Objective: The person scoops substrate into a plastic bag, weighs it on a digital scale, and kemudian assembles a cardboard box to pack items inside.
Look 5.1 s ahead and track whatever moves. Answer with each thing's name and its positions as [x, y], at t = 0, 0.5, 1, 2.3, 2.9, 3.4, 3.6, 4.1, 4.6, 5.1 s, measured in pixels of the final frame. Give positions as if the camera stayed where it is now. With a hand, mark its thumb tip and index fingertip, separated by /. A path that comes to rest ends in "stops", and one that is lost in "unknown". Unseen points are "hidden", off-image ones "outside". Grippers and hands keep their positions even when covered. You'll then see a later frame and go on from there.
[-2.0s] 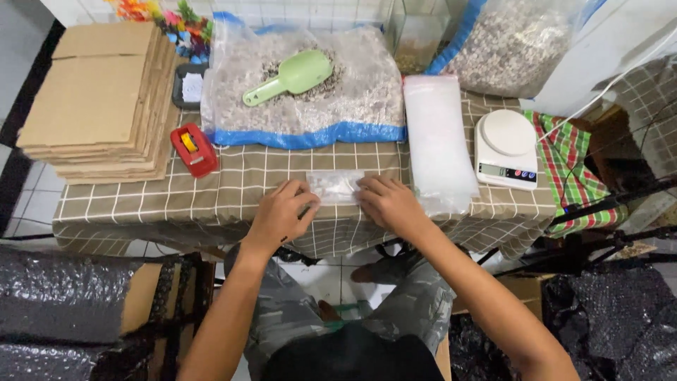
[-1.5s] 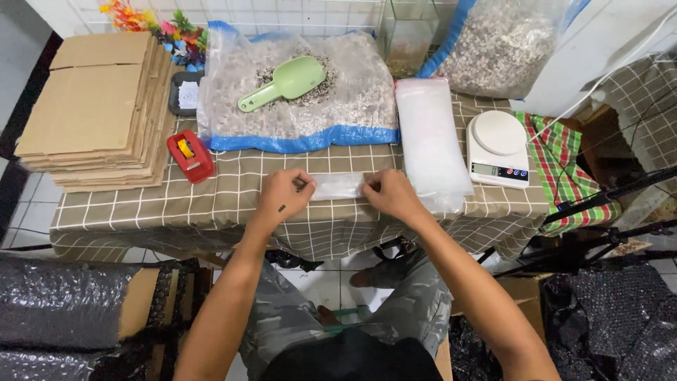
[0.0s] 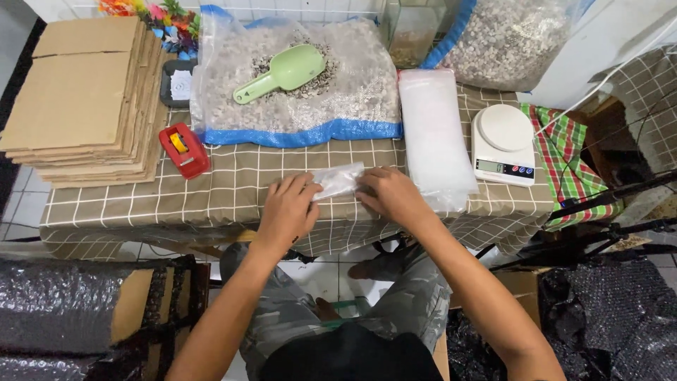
left hand: [315, 203]/[320, 192] [309, 189]/[316, 188] [304, 168]/[304, 181] [327, 195]/[316, 168] [337, 199]/[330, 165] [331, 200]/[331, 167] [329, 201]/[330, 167] [313, 199]/[308, 168] [380, 225]/[395, 227] [479, 307]/[483, 304]
right hand: [360, 197]/[359, 187] [361, 195]/[359, 182] [364, 155]/[361, 170] [342, 184]/[337, 164] [336, 191]/[335, 158] [336, 202]/[333, 172] [337, 205]/[333, 172] [341, 215]/[335, 186] [395, 259]/[383, 252] [465, 332]/[465, 321]

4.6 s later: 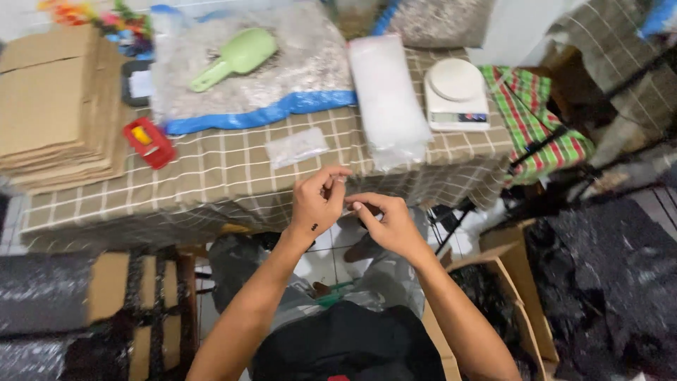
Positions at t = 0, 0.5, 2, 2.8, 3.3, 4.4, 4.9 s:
brown cardboard box: [40, 93] [40, 93] [40, 93] [40, 93] [43, 88] [60, 92] [31, 45]
left hand: [336, 176]/[351, 175] [456, 253]/[461, 251] [462, 200]/[468, 202] [163, 187]/[203, 186] [48, 225]/[85, 215] [69, 238]/[94, 228] [50, 230]/[50, 204]
right hand: [353, 203]/[342, 200] [449, 281]/[449, 273] [477, 212]/[472, 215] [191, 184]/[221, 247] [44, 152]/[38, 123] [79, 162]/[64, 130] outside/[43, 12]

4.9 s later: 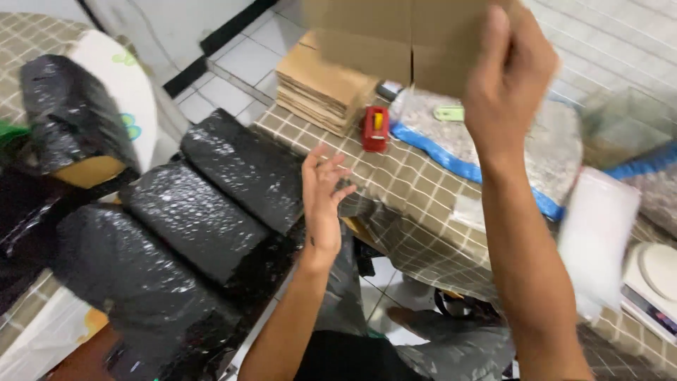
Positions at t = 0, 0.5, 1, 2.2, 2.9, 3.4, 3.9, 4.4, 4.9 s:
brown cardboard box: [407, 42] [485, 210] [508, 206] [411, 217] [404, 225] [404, 231] [344, 276] [323, 321] [427, 279]
left hand: [329, 174]/[325, 148] [453, 207]/[434, 169] [470, 214]/[421, 183] [403, 190]/[444, 190] [377, 225]/[418, 196] [383, 208]/[408, 198] [332, 236]/[337, 237] [305, 257]/[322, 251] [392, 222]/[404, 230]
right hand: [503, 12]/[507, 61] [474, 291]/[500, 253] [481, 281]/[491, 256] [458, 276]/[461, 276] [472, 288]/[473, 278] [450, 297]/[457, 288] [353, 294]/[352, 286] [371, 281]/[378, 321] [480, 311]/[469, 283]

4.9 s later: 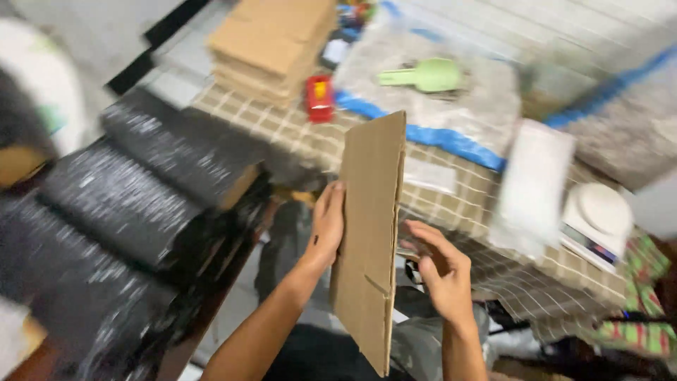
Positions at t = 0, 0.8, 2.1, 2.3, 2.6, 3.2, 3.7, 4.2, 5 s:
brown cardboard box: [370, 233] [437, 212] [406, 166] [406, 163] [406, 160] [438, 218] [431, 238] [418, 237] [476, 253]
left hand: [339, 186]/[353, 194] [434, 180]/[405, 156] [369, 131]/[374, 138] [369, 117]/[387, 128] [386, 126]/[381, 112] [417, 151]/[429, 165] [404, 176]/[413, 184] [418, 176]/[425, 200] [412, 218]/[406, 147]
right hand: [422, 256]/[411, 232] [482, 235]/[457, 220] [471, 243]/[452, 273] [443, 256]/[445, 284] [414, 268]/[457, 278] [480, 221]/[504, 171] [527, 239]/[516, 197] [491, 232]/[514, 210] [560, 222]/[614, 190]

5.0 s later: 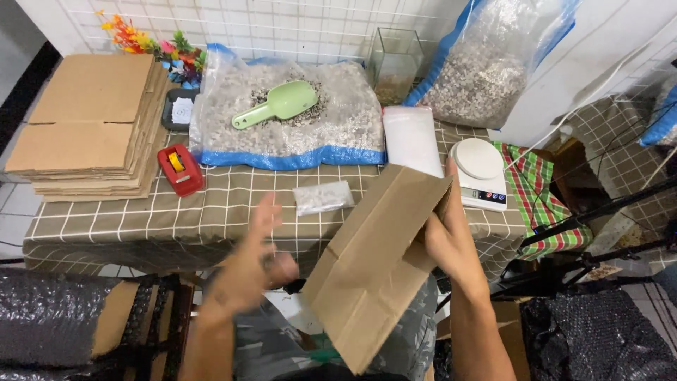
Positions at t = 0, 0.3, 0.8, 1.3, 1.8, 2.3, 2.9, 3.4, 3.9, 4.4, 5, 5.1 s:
brown cardboard box: [376, 262] [376, 246] [332, 210] [319, 176] [320, 173] [320, 174] [282, 173] [257, 177] [308, 204] [306, 196] [310, 199] [311, 199]
left hand: [301, 263]/[272, 191] [357, 317]/[307, 236] [284, 247]/[257, 187] [273, 203]/[249, 142] [262, 169]/[270, 141] [287, 175]/[275, 141] [240, 181]/[232, 152] [213, 189]/[201, 159] [270, 212]/[267, 178] [269, 200]/[262, 159] [258, 197]/[262, 163] [259, 198]/[263, 164]
right hand: [427, 205]/[455, 157] [419, 189]/[449, 147] [387, 203]/[392, 145] [352, 170]/[356, 150] [377, 153]/[369, 148] [373, 170]/[367, 164] [379, 170]/[386, 161] [376, 229]/[364, 222] [332, 279]/[331, 195] [320, 232]/[312, 181] [337, 241]/[333, 198] [341, 237]/[336, 198]

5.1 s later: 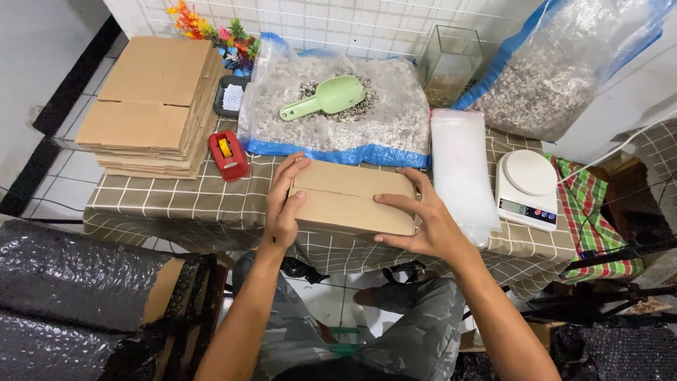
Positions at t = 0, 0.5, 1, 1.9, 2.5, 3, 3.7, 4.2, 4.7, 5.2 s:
brown cardboard box: [353, 199] [366, 215] [380, 245] [380, 246] [378, 246] [395, 234] [399, 232] [401, 234] [400, 244] [393, 258]
left hand: [302, 193]/[310, 160] [226, 156]/[237, 172] [224, 162]/[230, 158] [232, 171]/[232, 174] [235, 183]/[239, 182] [316, 220]/[325, 210] [323, 213]/[315, 173] [323, 223]/[313, 176] [328, 229]/[305, 193] [333, 226]/[342, 191]
right hand: [378, 240]/[378, 201] [388, 264]/[395, 219] [404, 295]/[414, 248] [402, 300]/[415, 254] [402, 297]/[415, 262] [410, 282]/[418, 254] [410, 283]/[416, 262] [415, 285]/[416, 268] [418, 293]/[417, 275] [420, 308]/[429, 276]

